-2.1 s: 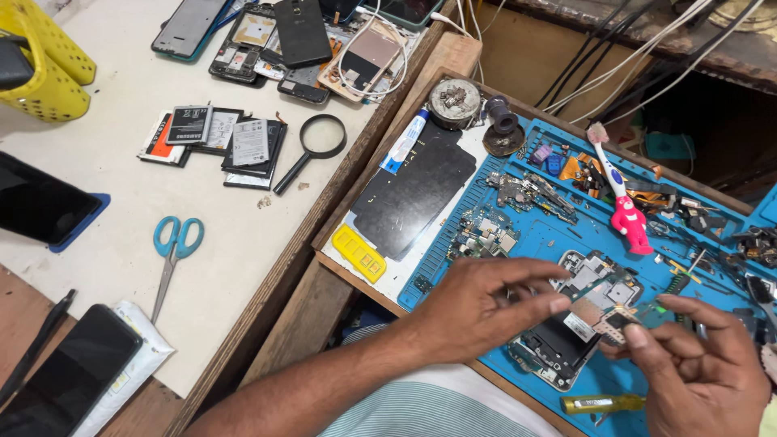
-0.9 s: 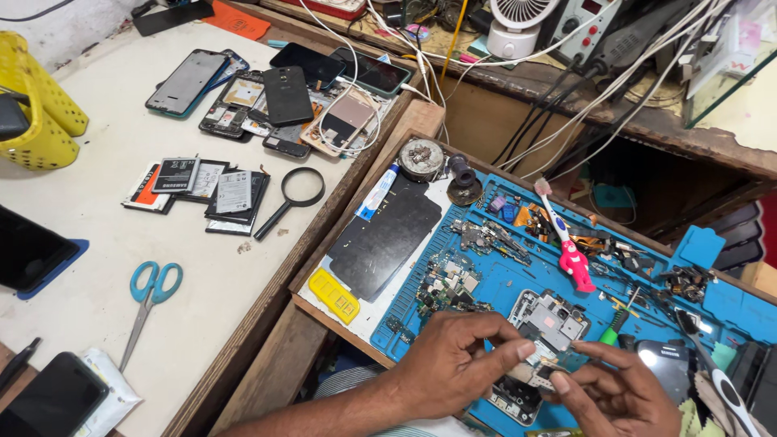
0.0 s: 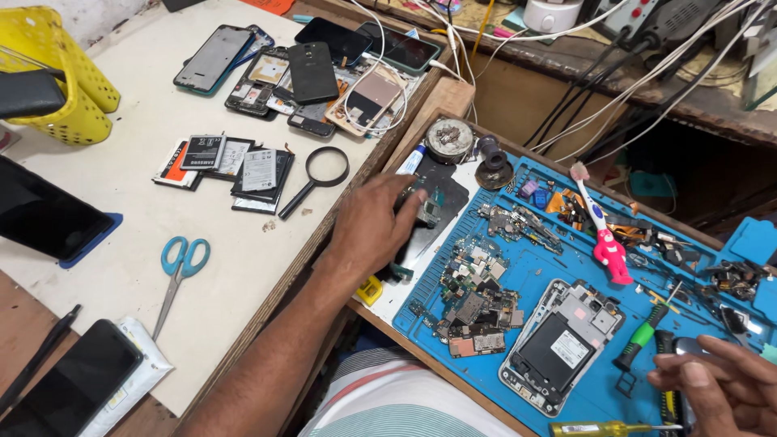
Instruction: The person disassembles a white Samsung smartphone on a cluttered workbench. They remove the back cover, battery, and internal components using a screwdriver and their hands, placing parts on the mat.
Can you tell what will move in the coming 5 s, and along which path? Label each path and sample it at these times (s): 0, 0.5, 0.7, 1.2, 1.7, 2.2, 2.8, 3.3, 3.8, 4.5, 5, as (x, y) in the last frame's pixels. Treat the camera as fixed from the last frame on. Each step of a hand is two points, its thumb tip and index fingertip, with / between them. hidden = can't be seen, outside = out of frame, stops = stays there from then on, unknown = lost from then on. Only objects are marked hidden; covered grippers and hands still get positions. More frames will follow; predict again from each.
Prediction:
black and silver phone display assembly: (562, 345) (562, 345) (576, 345) (629, 353) (617, 341) (613, 337) (585, 341) (546, 322) (536, 367) (532, 371) (540, 374)
translucent yellow screwdriver: (613, 429) (613, 429) (613, 429) (613, 429) (613, 429) (613, 429) (613, 429) (613, 429) (613, 429) (752, 425) outside
yellow and black precision screwdriver: (668, 388) (668, 388) (668, 388) (668, 388) (668, 388) (668, 388) (668, 388) (668, 388) (668, 388) (638, 396) (629, 404)
left hand: (421, 191)/(412, 179) (534, 324)/(530, 283) (571, 412)/(578, 328) (590, 390)/(588, 287) (580, 358)/(585, 318) (580, 355)/(584, 316) (600, 302)/(612, 286) (562, 275)/(566, 262) (574, 372)/(581, 315) (573, 374)/(577, 347) (578, 375)/(577, 351)
right hand: (687, 361)/(703, 343) (607, 361)/(631, 326) (593, 366)/(622, 326) (657, 358)/(695, 316) (639, 370)/(644, 326) (618, 384)/(618, 342) (595, 392)/(593, 350) (751, 362)/(749, 340) (675, 408)/(674, 385) (719, 416)/(738, 395) (774, 366)/(766, 358)

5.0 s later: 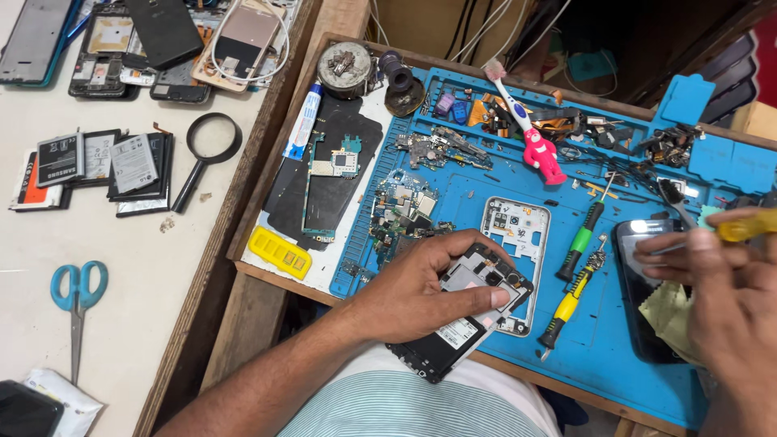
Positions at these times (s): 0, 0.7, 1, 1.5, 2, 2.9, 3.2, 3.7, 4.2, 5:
black and silver phone display assembly: (460, 313) (472, 326) (472, 327) (473, 321) (479, 324) (474, 318) (475, 316) (478, 313) (477, 305) (478, 305)
translucent yellow screwdriver: (741, 228) (646, 314) (641, 314) (636, 318) (636, 303) (627, 321) (622, 335) (627, 319) (630, 304) (596, 280)
left hand: (503, 302)/(505, 274) (516, 323)/(521, 292) (513, 307)/(520, 280) (506, 299)/(510, 278) (509, 306)/(508, 282) (503, 299)/(506, 271) (502, 302)/(503, 274) (501, 290)/(498, 266) (500, 287)/(497, 262) (493, 271)/(489, 261)
right hand: (704, 236)/(697, 229) (604, 312)/(621, 290) (592, 298)/(618, 288) (585, 299)/(610, 298) (581, 295)/(602, 296) (582, 295)/(600, 293) (571, 304)/(578, 303) (569, 289)/(594, 296) (571, 282)/(587, 291) (552, 271)/(571, 265)

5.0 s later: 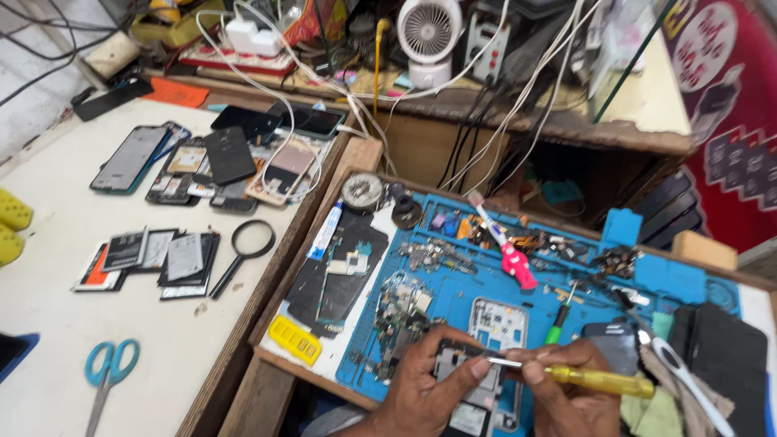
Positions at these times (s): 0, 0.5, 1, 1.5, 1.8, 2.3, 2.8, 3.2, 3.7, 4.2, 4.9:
black and silver phone display assembly: (469, 395) (465, 393) (464, 337) (539, 351) (558, 351) (471, 281) (472, 282) (476, 283) (473, 285) stops
translucent yellow screwdriver: (571, 376) (629, 366) (559, 352) (658, 347) (693, 343) (681, 391) (609, 400) (595, 401) (561, 419) (576, 403) (566, 410)
left hand: (480, 363)/(478, 354) (460, 328)/(479, 332) (427, 281)/(443, 264) (478, 370)/(491, 328) (502, 366)/(516, 368) (491, 333)/(486, 306) (495, 345)/(495, 315) (497, 347)/(497, 316) (491, 337)/(499, 322) (490, 329)/(497, 315) (497, 332)/(505, 322)
right hand: (534, 368)/(550, 363) (591, 343)/(601, 345) (525, 367)/(526, 351) (603, 339)/(593, 344) (641, 341)/(625, 332) (648, 365)/(619, 352) (560, 376)/(559, 356) (543, 376)/(543, 357) (524, 373)/(528, 359) (531, 368)/(538, 355) (528, 369)/(537, 360)

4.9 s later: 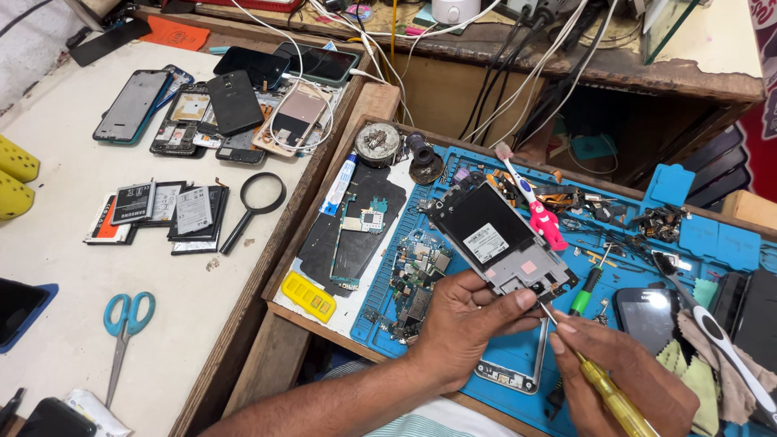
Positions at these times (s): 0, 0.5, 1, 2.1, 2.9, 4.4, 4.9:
black and silver phone display assembly: (495, 243) (494, 238) (496, 241) (506, 236) (492, 239) (317, 148) (281, 147)
translucent yellow screwdriver: (599, 379) (624, 343) (626, 343) (665, 333) (649, 368) (596, 381) (596, 381)
left hand: (525, 296)/(533, 285) (523, 296)/(532, 290) (525, 299)/(534, 286) (527, 294)/(537, 287) (514, 277)/(523, 281) (370, 190)/(373, 177) (338, 184)/(341, 171)
right hand: (557, 335)/(568, 326) (565, 328)/(566, 312) (571, 326)/(568, 316) (603, 322)/(600, 309) (592, 334)/(597, 314) (591, 416)/(607, 380) (518, 399)/(525, 385)

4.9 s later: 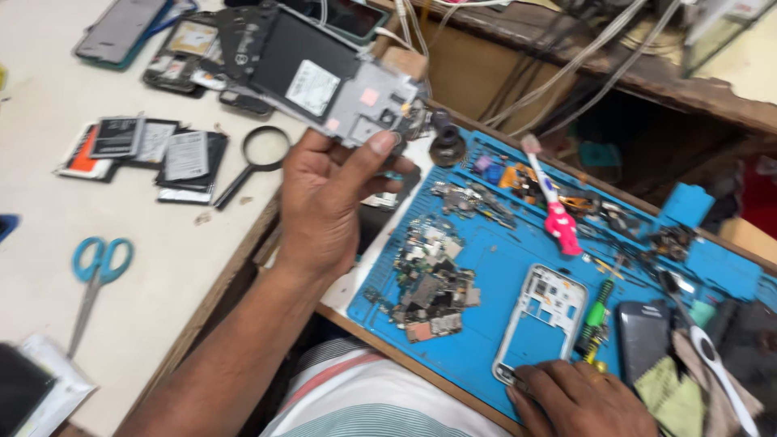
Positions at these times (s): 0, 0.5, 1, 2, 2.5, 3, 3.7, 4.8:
black and silver phone display assembly: (325, 83) (448, 152) (499, 232) (552, 290) (547, 286) (542, 279) (548, 287) (496, 277)
left hand: (386, 139)/(387, 124) (481, 230)/(481, 212) (523, 309)/(521, 289) (540, 370)/(537, 342) (525, 355)/(539, 322) (527, 328)/(543, 325) (543, 333)/(544, 338) (526, 307)/(539, 276)

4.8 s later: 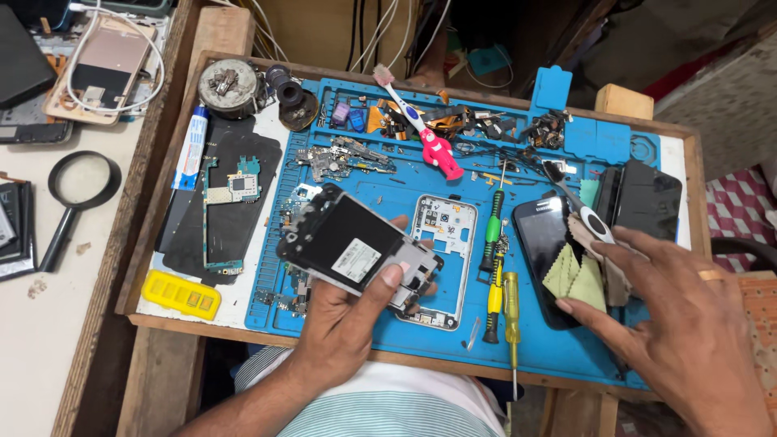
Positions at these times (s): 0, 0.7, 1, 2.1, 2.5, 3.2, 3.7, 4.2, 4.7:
black and silver phone display assembly: (359, 251) (371, 254) (361, 249) (332, 252) (285, 256) (342, 250) (382, 255) (385, 231) (394, 246)
bundle of green and beige cloths with a black and white toothbrush: (589, 261) (693, 177) (570, 171) (567, 191) stops
small thin metal pry blade: hidden hidden hidden hidden hidden hidden hidden (463, 300) (444, 299)
left hand: (395, 274)/(407, 233) (400, 275)/(416, 241) (389, 275)/(402, 230) (357, 269)/(368, 221) (304, 268)/(327, 200) (290, 242)/(391, 223) (366, 246)/(417, 261) (410, 308)/(414, 261) (417, 315)/(424, 279)
right hand: (577, 298)/(607, 252) (688, 187)/(709, 177) (610, 166)/(636, 140) (556, 299)/(565, 262) (458, 329)/(456, 301) (513, 371)/(494, 343) (505, 375)/(495, 333) (477, 317)/(479, 298) (461, 315)/(463, 300)

